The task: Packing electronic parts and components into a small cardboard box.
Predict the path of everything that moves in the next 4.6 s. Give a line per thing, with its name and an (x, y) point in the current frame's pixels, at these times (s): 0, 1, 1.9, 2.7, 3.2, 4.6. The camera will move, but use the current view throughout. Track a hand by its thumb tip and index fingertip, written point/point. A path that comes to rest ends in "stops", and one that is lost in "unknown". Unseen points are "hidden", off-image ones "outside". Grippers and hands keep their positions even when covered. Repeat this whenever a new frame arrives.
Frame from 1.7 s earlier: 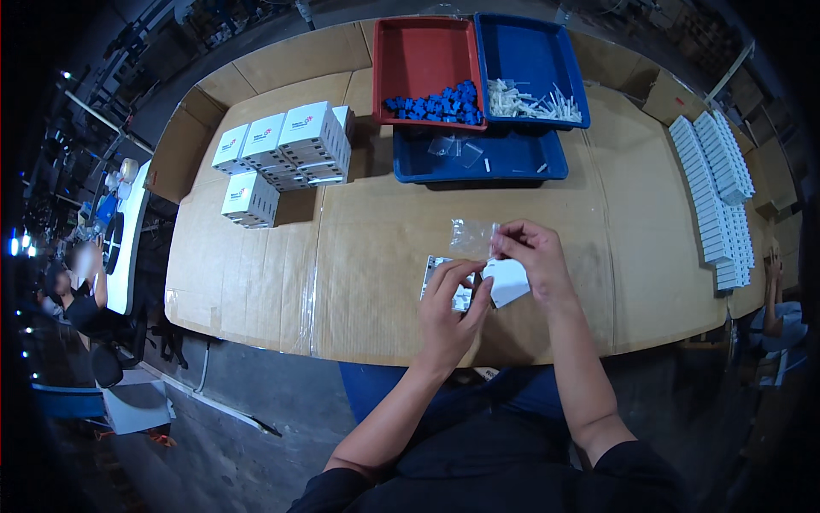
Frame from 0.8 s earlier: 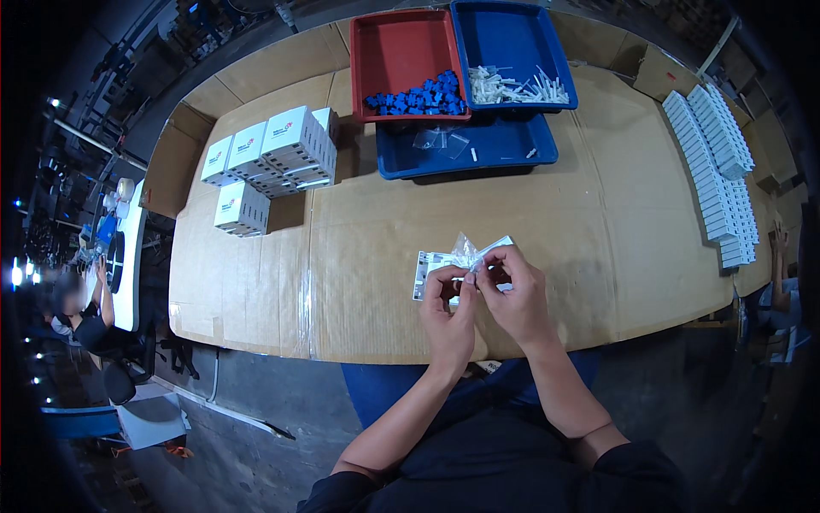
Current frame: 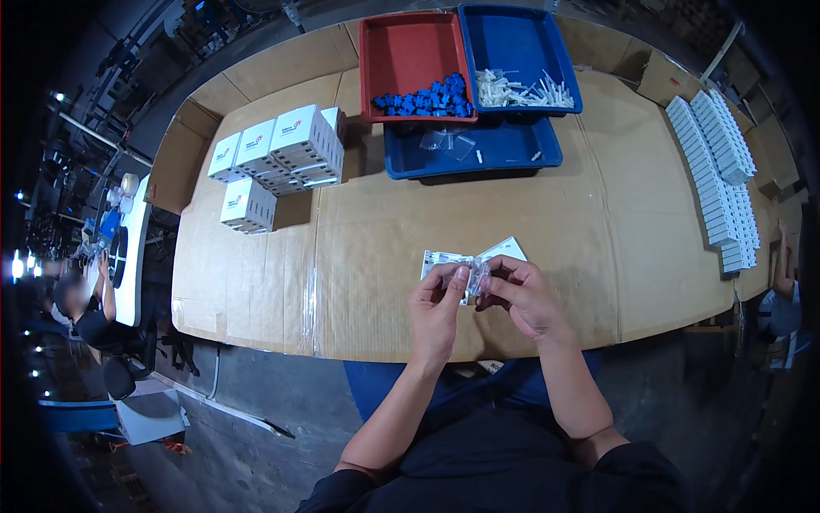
small clear plastic bag: (475, 278) (487, 289) (477, 309) (484, 326) (482, 323) (482, 288)
small white plastic piece: hidden hidden hidden hidden (515, 79) (478, 269)
left hand: (460, 273)/(468, 267) (486, 305)/(479, 269) (469, 295)/(488, 297) (468, 303)/(500, 320) (468, 297)/(498, 317) (466, 273)/(493, 277)
right hand: (486, 279)/(481, 275) (491, 284)/(492, 275) (514, 222)/(509, 219) (516, 106)/(511, 99) (518, 82)/(516, 77) (493, 278)/(488, 275)

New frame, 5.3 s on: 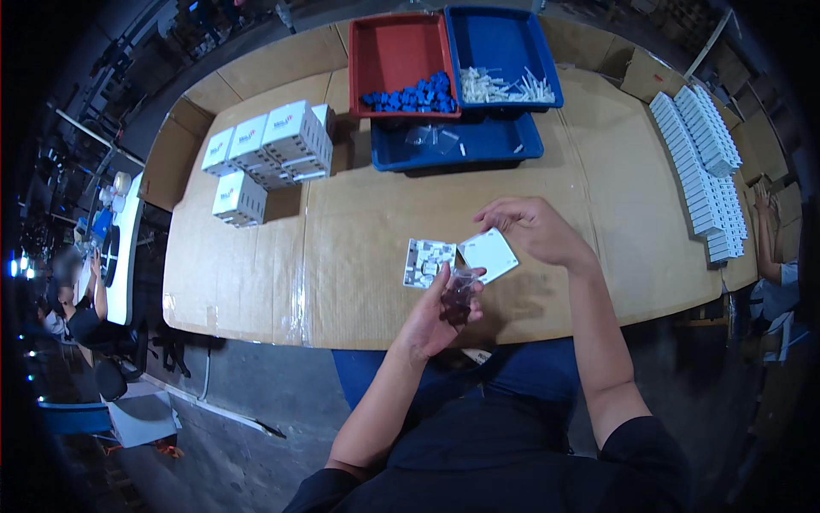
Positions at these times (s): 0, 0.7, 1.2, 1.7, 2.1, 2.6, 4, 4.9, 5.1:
small clear plastic bag: (459, 290) (472, 299) (460, 284) (469, 279) (469, 279) (468, 303) (474, 295) (467, 265) (469, 271)
small white plastic piece: hidden (507, 90) (501, 153) (474, 264) hidden hidden hidden hidden hidden
small white plastic piece: hidden hidden hidden hidden hidden hidden (503, 88) (467, 246) (468, 251)
left hand: (440, 265)/(477, 272) (454, 276)/(488, 289) (437, 265)/(477, 268) (452, 260)/(481, 264) (462, 273)/(481, 272) (449, 283)/(482, 292) (456, 277)/(490, 284) (441, 251)/(478, 249) (448, 257)/(484, 257)
right hand: (491, 223)/(484, 228) (512, 89)/(508, 85) (512, 159)/(511, 154) (487, 262)/(483, 253) (469, 291)/(464, 296) (521, 123)/(516, 122) (508, 96)/(508, 92) (485, 246)/(481, 237) (489, 253)/(482, 246)

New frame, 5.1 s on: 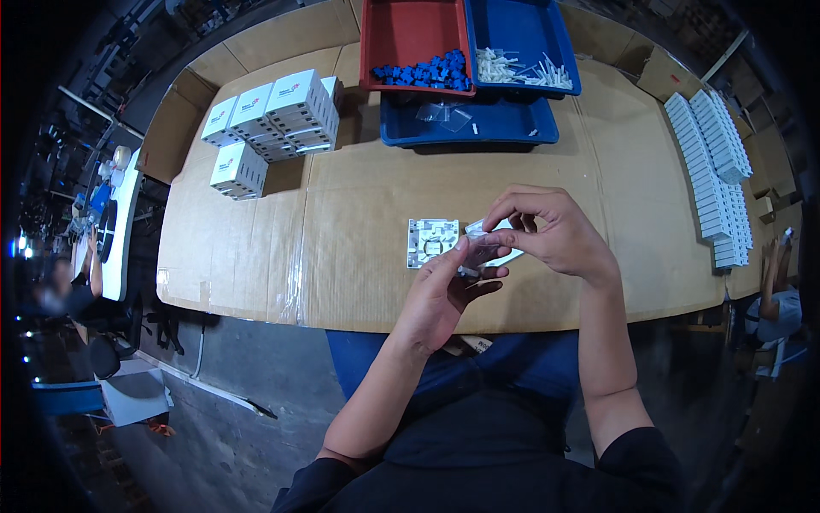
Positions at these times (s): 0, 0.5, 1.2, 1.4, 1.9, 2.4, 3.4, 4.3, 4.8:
small clear plastic bag: (477, 253) (474, 257) (473, 283) (477, 282) (482, 278) (480, 283) (477, 256) (472, 260) (469, 269)
small white plastic piece: hidden hidden hidden hidden hidden (520, 70) (480, 238) hidden hidden
left hand: (456, 236)/(493, 239) (458, 237)/(484, 236) (456, 274)/(489, 275) (460, 265)/(494, 272) (461, 265)/(499, 269) (464, 274)/(502, 272) (453, 239)/(485, 237) (458, 247)/(480, 246) (448, 252)/(483, 254)
right hand: (499, 235)/(492, 227) (480, 239)/(469, 241) (534, 87)/(530, 85) (528, 73)/(525, 69) (521, 70)/(524, 69) (522, 70)/(524, 69) (498, 241)/(494, 230) (476, 258)/(456, 258) (543, 107)/(536, 104)

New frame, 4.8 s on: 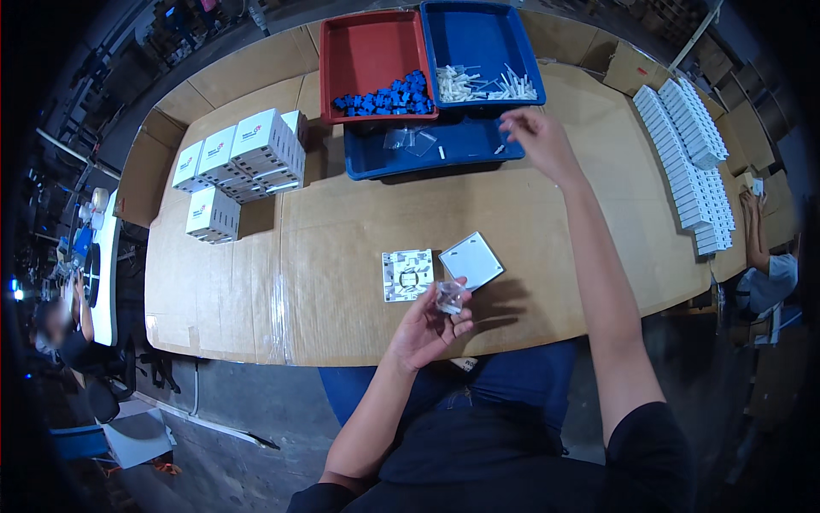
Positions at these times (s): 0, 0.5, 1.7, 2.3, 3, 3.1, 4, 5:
small clear plastic bag: (448, 298) (463, 303) (449, 273) (459, 279) (456, 285) (456, 283) (446, 283) (450, 291)
thin white plastic stick: hidden hidden (480, 222) (460, 261) hidden hidden hidden hidden
left hand: (426, 284)/(461, 281) (442, 290)/(475, 288) (424, 261)/(460, 249) (437, 268)/(469, 257) (440, 273)/(469, 269) (449, 281)/(474, 276) (436, 283)/(435, 275) (441, 284)/(440, 280)
right hand: (509, 126)/(502, 123) (505, 90)/(506, 90) (501, 211)/(499, 201) (477, 251)/(476, 242) (471, 292)/(468, 282) (469, 288)/(468, 279) (462, 279)/(459, 266) (460, 280)/(458, 275)

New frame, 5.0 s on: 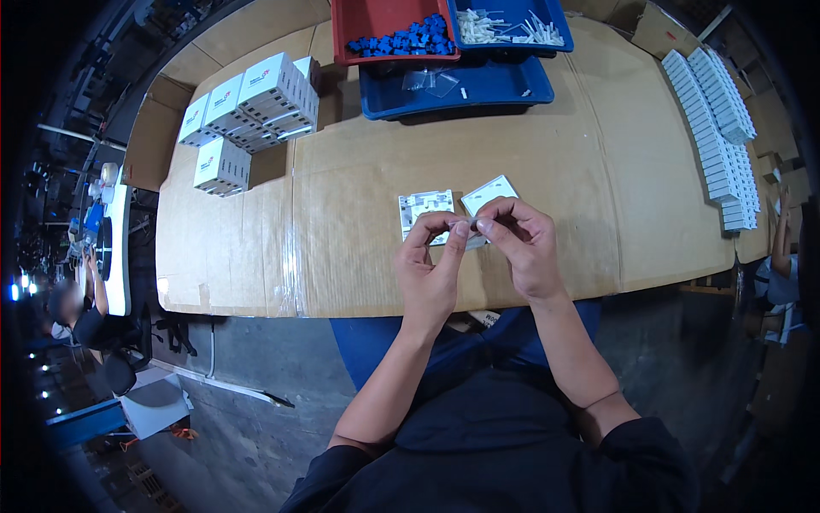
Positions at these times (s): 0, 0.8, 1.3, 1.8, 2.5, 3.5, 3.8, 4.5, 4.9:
small clear plastic bag: (473, 235) (462, 228) (463, 228) (463, 224) (467, 228) (469, 222) (464, 226) (464, 217) (458, 220)
left hand: (464, 228)/(463, 223) (449, 220)/(448, 215) (448, 221)/(451, 216) (447, 218)/(449, 211) (459, 225)/(459, 220) (441, 219)/(444, 218) (439, 219)/(441, 214) (462, 235)/(457, 208) (455, 233)/(448, 213)
right hand: (485, 224)/(482, 218) (478, 222)/(474, 214) (475, 222)/(472, 216) (481, 218)/(479, 212) (480, 222)/(480, 219) (490, 218)/(478, 200) (481, 227)/(475, 201) stops

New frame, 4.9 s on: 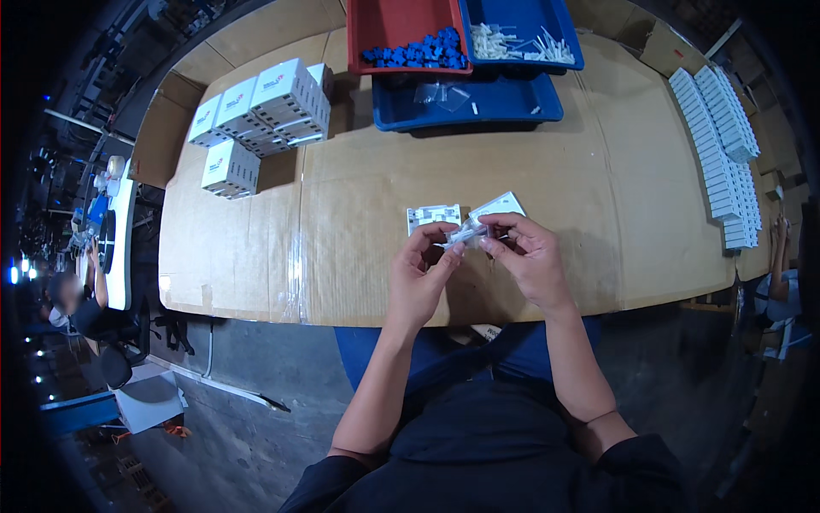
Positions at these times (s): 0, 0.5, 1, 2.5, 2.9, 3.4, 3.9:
small clear plastic bag: (466, 233) (458, 235) (435, 239) stops
small blue plastic part: hidden hidden hidden hidden (439, 48) (460, 55) (488, 161)
left hand: (462, 246)/(456, 226) (447, 249)/(445, 232) (420, 245)/(420, 233) (454, 273)/(428, 214) (450, 268)/(426, 214) (448, 267)/(424, 214) (455, 264)/(409, 210)
right hand: (484, 243)/(480, 218) (475, 243)/(470, 221) (453, 238)/(452, 228) (444, 50)/(438, 43) (440, 55)/(439, 50) (474, 58)/(467, 50) (499, 171)/(499, 157)

